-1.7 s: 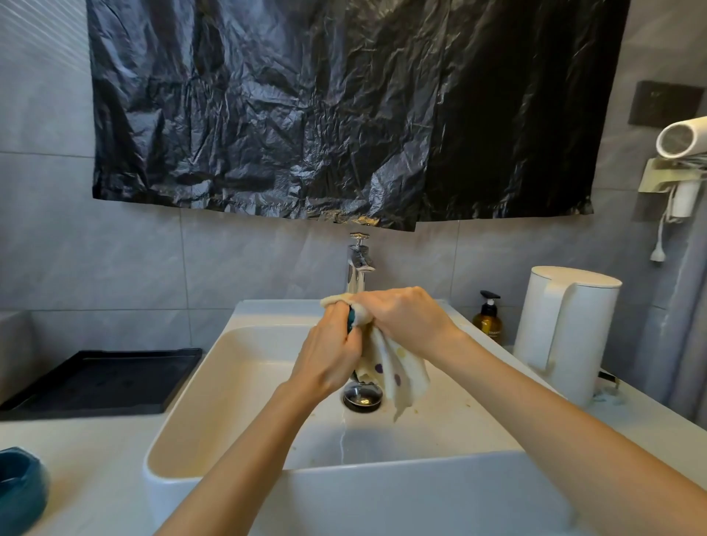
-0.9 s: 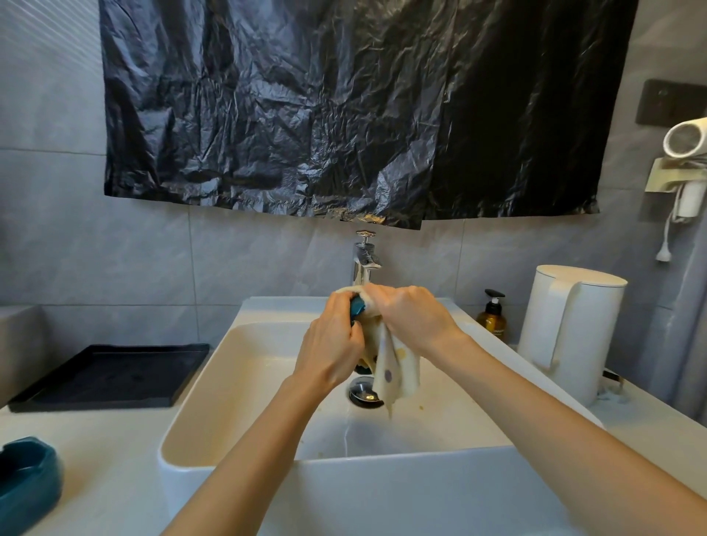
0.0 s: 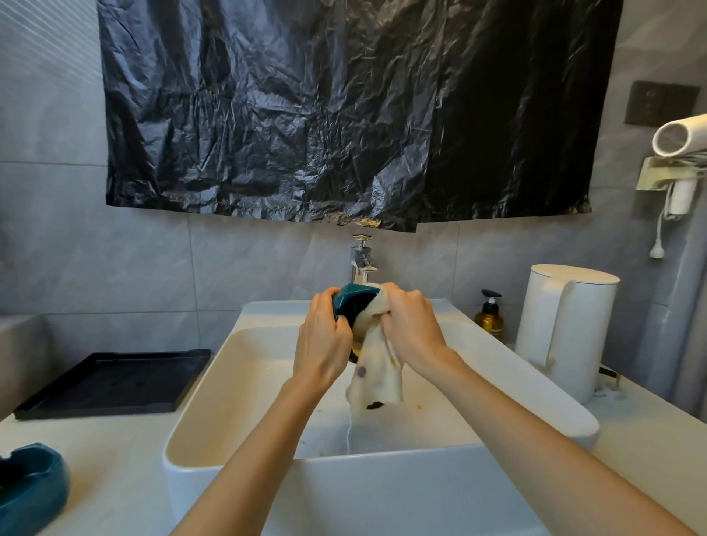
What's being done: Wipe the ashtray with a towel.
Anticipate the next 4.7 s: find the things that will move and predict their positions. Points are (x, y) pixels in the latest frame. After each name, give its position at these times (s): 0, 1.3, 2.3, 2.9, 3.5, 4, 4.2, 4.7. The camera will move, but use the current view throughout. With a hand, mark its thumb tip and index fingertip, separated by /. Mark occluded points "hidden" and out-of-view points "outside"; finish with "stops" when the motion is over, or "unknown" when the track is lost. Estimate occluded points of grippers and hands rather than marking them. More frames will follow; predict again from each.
cream polka-dot towel: (376, 357) (379, 341) (373, 360) (385, 358) (386, 343) (385, 355) (393, 357) (369, 367)
left hand: (336, 313)/(342, 289) (352, 306)/(351, 296) (329, 313)/(332, 302) (349, 318)/(350, 307) (373, 317)/(359, 307) (348, 317)/(351, 315) (355, 322)/(355, 309) (338, 314)/(340, 318)
right hand: (390, 303)/(381, 291) (390, 291)/(382, 260) (385, 308)/(378, 313) (372, 310)/(358, 292) (411, 299)/(403, 281) (370, 309)/(352, 282) (368, 312)/(357, 306) (392, 324)/(385, 319)

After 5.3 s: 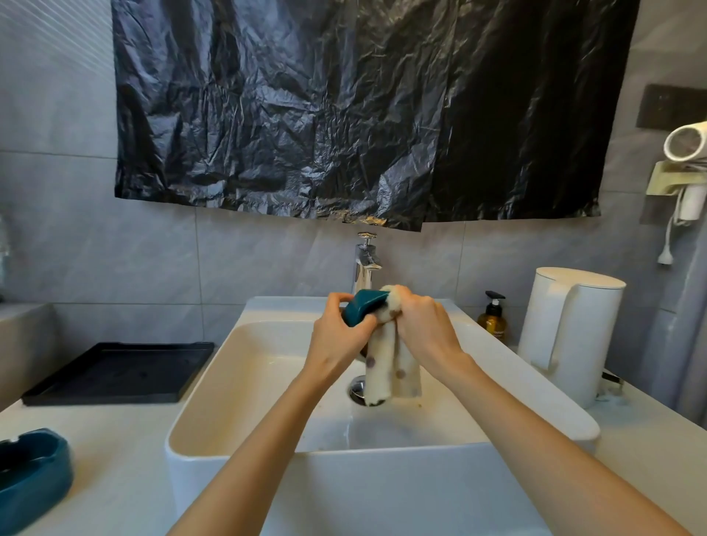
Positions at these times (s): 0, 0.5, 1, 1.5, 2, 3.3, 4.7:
teal faceted ashtray: (362, 307) (368, 309) (366, 308) (375, 295) (388, 288) (352, 301) hidden
cream polka-dot towel: (389, 354) (386, 347) (385, 349) (380, 346) (407, 289) (368, 315) (366, 336)
left hand: (375, 311)/(356, 300) (372, 320)/(373, 301) (368, 317)/(374, 307) (363, 299)/(365, 293) (368, 298)/(393, 314) (347, 293)/(358, 297) (357, 300)/(374, 309)
right hand: (401, 303)/(392, 294) (393, 304)/(384, 288) (401, 308)/(388, 294) (404, 308)/(402, 308) (405, 296)/(420, 272) (372, 297)/(354, 275) (351, 330)/(363, 277)

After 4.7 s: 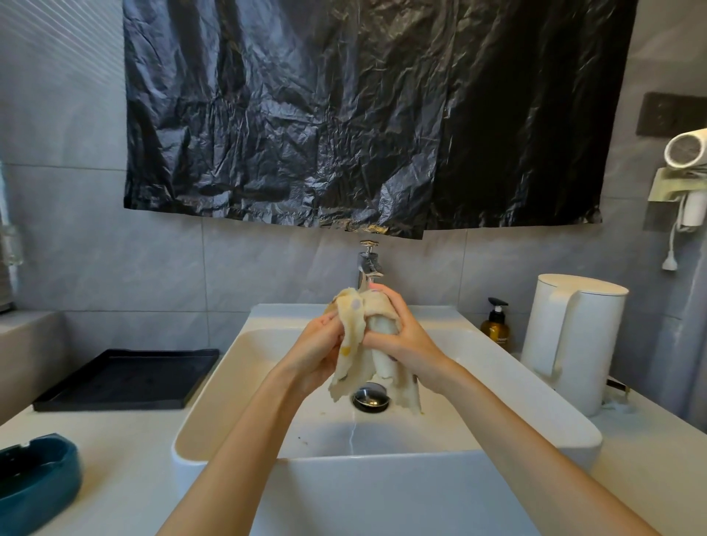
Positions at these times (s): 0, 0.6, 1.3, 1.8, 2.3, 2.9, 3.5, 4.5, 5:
teal faceted ashtray: hidden (378, 335) (375, 344) (386, 347) (393, 345) (381, 349) (401, 328) (400, 319) (379, 322)
cream polka-dot towel: (367, 343) (420, 335) (410, 326) (372, 294) (371, 300) (334, 287) (381, 316) (386, 306) (353, 348)
left hand: (359, 307)/(375, 316) (361, 291)/(355, 272) (357, 259)/(362, 283) (315, 261)/(335, 268) (347, 273)/(352, 280) (315, 261)/(319, 270) (395, 322)/(400, 309) (387, 316)/(392, 310) (366, 332)/(389, 319)
right hand: (352, 337)/(364, 285) (407, 295)/(376, 325) (405, 287)/(355, 322) (395, 329)/(363, 329) (400, 308)/(376, 324) (386, 331)/(364, 336) (397, 310)/(382, 307) (394, 296)/(382, 293) (364, 319)/(363, 296)

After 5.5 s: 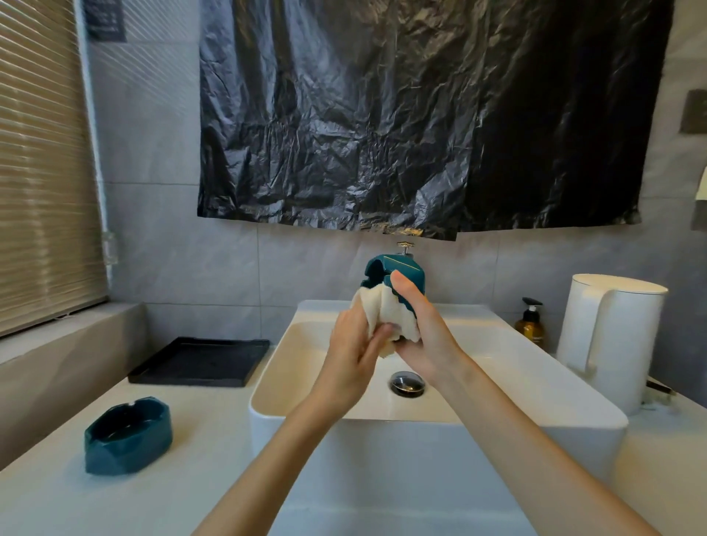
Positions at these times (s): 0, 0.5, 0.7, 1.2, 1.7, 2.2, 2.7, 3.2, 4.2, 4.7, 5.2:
teal faceted ashtray: (395, 284) (320, 318) (256, 349) (96, 411) outside outside outside (48, 506) stops
teal faceted ashtray: (128, 435) (128, 435) (128, 435) (128, 435) (128, 435) (128, 435) (128, 435) (132, 438) (264, 277) (392, 270) (416, 271)
cream polka-dot towel: (386, 313) (229, 348) (184, 390) (1, 500) outside outside outside outside (161, 332) (333, 316) (402, 313)
left hand: (394, 317)/(401, 309) (232, 299)/(234, 329) (232, 330)/(219, 330) (67, 377)/(66, 392) outside outside outside outside (155, 283)/(168, 282) (322, 275)/(336, 283) (400, 287)/(399, 266)
right hand: (388, 279)/(374, 276) (331, 286)/(302, 293) (263, 315)/(235, 333) (98, 353)/(44, 425) (22, 465)/(51, 485) (87, 487)/(68, 493) (72, 485)/(84, 498) (146, 412)/(169, 419) (278, 249)/(292, 251) (401, 289)/(407, 242) (431, 262)/(437, 243)

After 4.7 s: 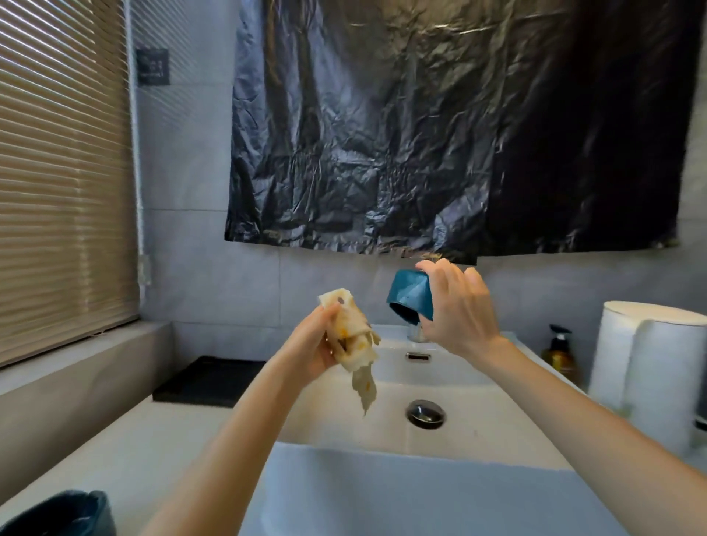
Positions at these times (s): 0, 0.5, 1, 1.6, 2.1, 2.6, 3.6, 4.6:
teal faceted ashtray: (412, 296) (436, 298) (426, 324) (439, 301) (423, 317) (413, 311) (412, 336) (405, 356)
cream polka-dot towel: (352, 341) (422, 341) (391, 314) (417, 348) (402, 373) (400, 365) (400, 378) (313, 353)
left hand: (342, 301)/(356, 309) (420, 314)/(419, 292) (394, 318)/(399, 303) (416, 306)/(433, 309) (394, 314)/(384, 298) (383, 334)/(369, 298) (384, 323)/(399, 298) (392, 320)/(399, 305)
right hand: (421, 316)/(427, 268) (452, 289)/(458, 270) (432, 307)/(438, 296) (458, 286)/(460, 274) (433, 308)/(434, 293) (426, 308)/(428, 288) (422, 307)/(422, 302) (414, 320)/(419, 314)

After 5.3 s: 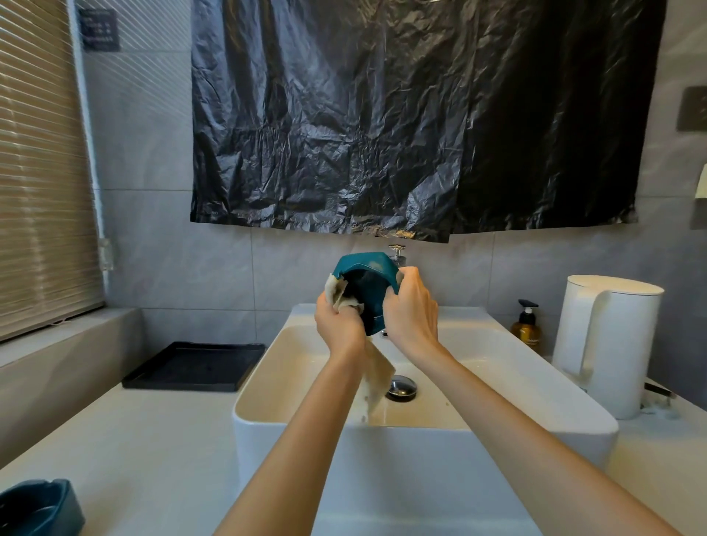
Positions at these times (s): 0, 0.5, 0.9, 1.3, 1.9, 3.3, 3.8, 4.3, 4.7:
teal faceted ashtray: (367, 290) (373, 286) (380, 286) (402, 286) (371, 295) (355, 313) (343, 321) (344, 319) (348, 314)
cream polka-dot towel: (367, 359) (365, 350) (361, 347) (310, 373) (356, 378) (367, 269) (353, 293) (382, 306) (406, 317)
left hand: (344, 314)/(342, 286) (355, 312)/(355, 299) (360, 313)/(354, 263) (325, 330)/(351, 297) (366, 277)/(370, 289) (345, 297)/(347, 313) (338, 288)/(341, 305) (338, 297)/(338, 308) (339, 291)/(338, 301)
right hand: (393, 284)/(394, 274) (392, 294)/(393, 288) (403, 274)/(403, 271) (425, 269)/(426, 265) (387, 273)/(384, 278) (364, 279)/(354, 287) (369, 294)/(362, 277) (348, 324)/(332, 333) (410, 274)/(395, 283)

